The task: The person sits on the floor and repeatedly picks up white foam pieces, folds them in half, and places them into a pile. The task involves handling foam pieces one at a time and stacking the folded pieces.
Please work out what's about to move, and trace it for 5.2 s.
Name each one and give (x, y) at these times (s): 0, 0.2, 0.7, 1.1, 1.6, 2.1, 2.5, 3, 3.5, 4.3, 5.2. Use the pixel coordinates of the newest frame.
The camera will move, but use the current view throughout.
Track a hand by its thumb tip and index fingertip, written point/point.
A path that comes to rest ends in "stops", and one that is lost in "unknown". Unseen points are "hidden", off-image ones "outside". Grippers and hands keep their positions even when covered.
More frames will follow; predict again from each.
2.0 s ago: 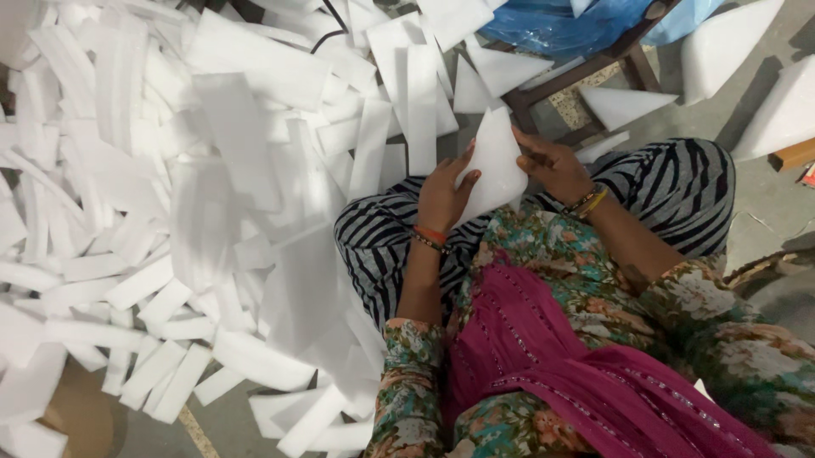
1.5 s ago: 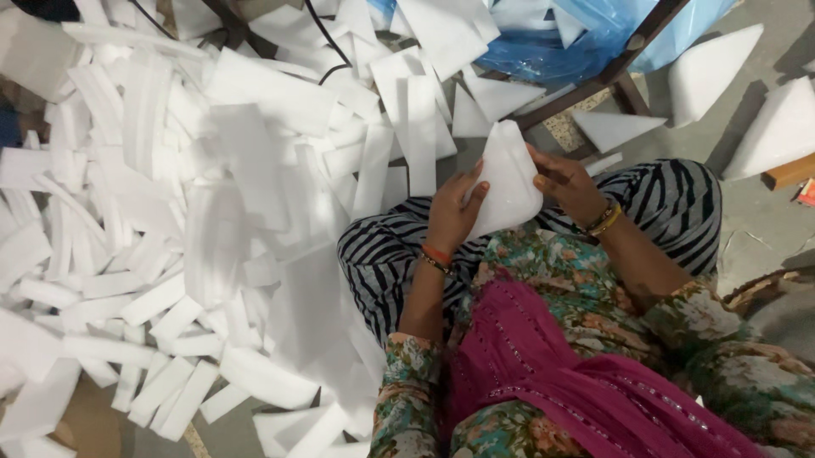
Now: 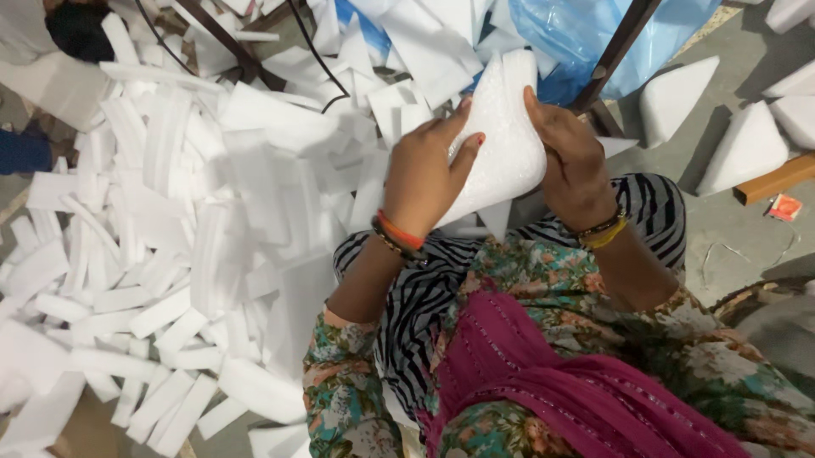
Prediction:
folded white foam corner piece: (498, 142) (503, 157) (493, 214) (486, 223) (487, 223) (498, 217) (506, 192) (506, 94) (533, 110) (504, 222) (487, 218)
left hand: (482, 137)/(470, 97) (484, 164)/(467, 127) (494, 204)/(461, 173) (479, 206)/(450, 174) (474, 203)/(461, 183) (486, 201)/(477, 182) (497, 207)/(473, 174) (484, 115)/(465, 65) (506, 140)/(497, 80) (494, 225)/(502, 187) (506, 229)/(486, 194)
right hand: (550, 138)/(527, 93) (545, 155)/(517, 118) (527, 190)/(509, 175) (500, 273)/(495, 189) (497, 263)/(499, 207) (512, 246)/(516, 219) (539, 216)/(535, 188) (569, 173)/(553, 172) (609, 160)/(581, 165) (534, 157)/(531, 182) (503, 164)/(505, 189)

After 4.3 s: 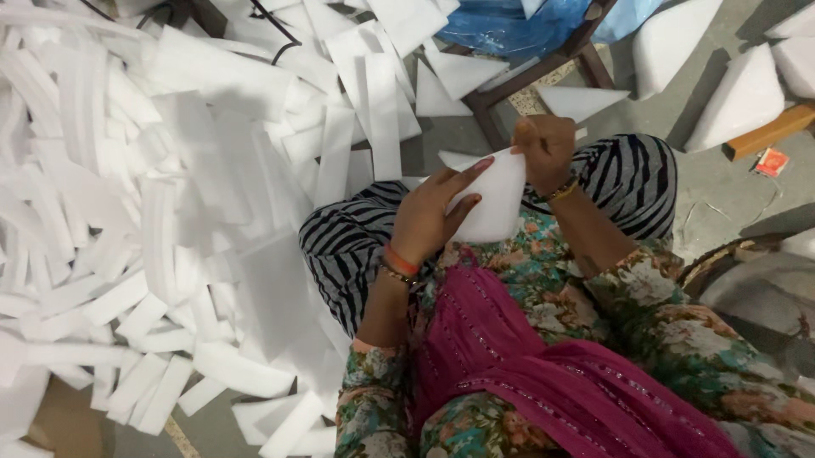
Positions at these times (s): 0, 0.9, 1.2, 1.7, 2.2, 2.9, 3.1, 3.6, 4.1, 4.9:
folded white foam corner piece: (490, 195) (474, 186) (471, 185) (474, 172) (455, 165) (448, 162) (437, 157) (443, 157) (447, 160) (476, 134)
left hand: (480, 199)/(488, 157) (493, 198)/(471, 161) (489, 197)/(468, 162) (473, 176)/(457, 153) (414, 159)/(414, 141) (430, 171)/(422, 156) (421, 169)/(400, 148) (429, 166)/(415, 141) (428, 170)/(422, 143) (450, 140)/(459, 107)
right hand: (523, 120)/(520, 147) (488, 125)/(491, 152) (477, 144)/(486, 154) (490, 161)/(477, 145) (486, 177)/(479, 160) (468, 150)/(471, 125) (460, 163)/(460, 130) (461, 170)/(452, 127) (467, 165)/(454, 132) (522, 138)/(493, 116)

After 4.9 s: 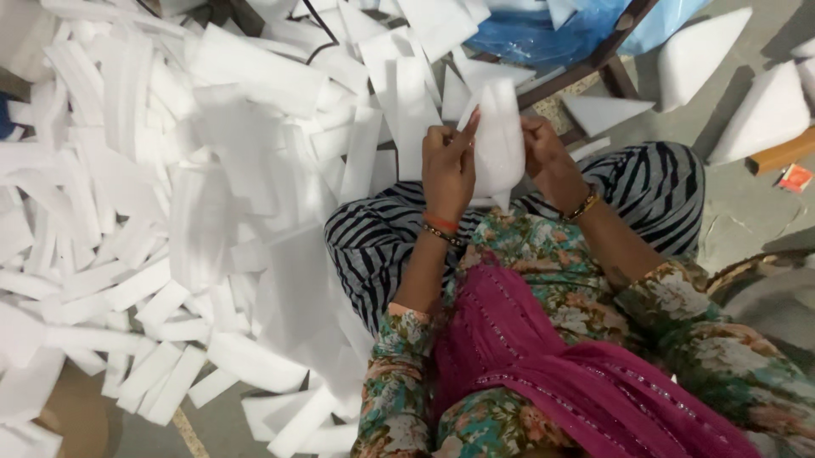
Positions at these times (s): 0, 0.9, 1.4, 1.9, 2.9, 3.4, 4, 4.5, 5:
folded white foam corner piece: (494, 140) (509, 32) (484, 126) (470, 181) (499, 211) (783, 96) (776, 196) stops
long white foam strip: (410, 117) (410, 117) (410, 117) (410, 117) (410, 117) (410, 117) (416, 110) (442, 111) (464, 206)
flat white foam triangle: (502, 201) (502, 201) (502, 201) (502, 201) (502, 201) (502, 201) (489, 168) (500, 134) (446, 159)
left hand: (469, 144)/(480, 112) outside (477, 92)/(474, 69) (450, 161)/(446, 147) (485, 190)/(494, 171) (392, 172)/(401, 164) (428, 157)/(405, 139) (442, 158)/(418, 145) (405, 158)/(417, 146)
right hand: (539, 144)/(512, 123) (638, 85)/outside (494, 189)/(525, 83) (485, 210)/(485, 157) (515, 184)/(511, 158) outside/(806, 98) (487, 183)/(501, 154) (498, 154)/(510, 140) (455, 206)/(447, 166)

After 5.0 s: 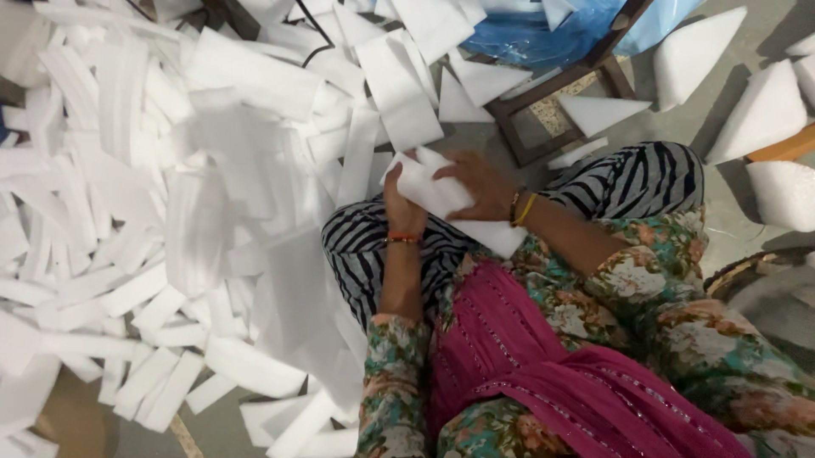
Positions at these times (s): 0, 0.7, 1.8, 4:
long white foam strip: (461, 216) (459, 227) (435, 229) (567, 100)
flat white foam triangle: (439, 172) (468, 172) (460, 191) (650, 11)
left hand: (398, 166)/(411, 153) (449, 171)/(445, 158) (433, 185)/(426, 153) outside
right hand: (451, 216)/(442, 174) (479, 184)/(493, 147) (484, 205)/(479, 170) outside

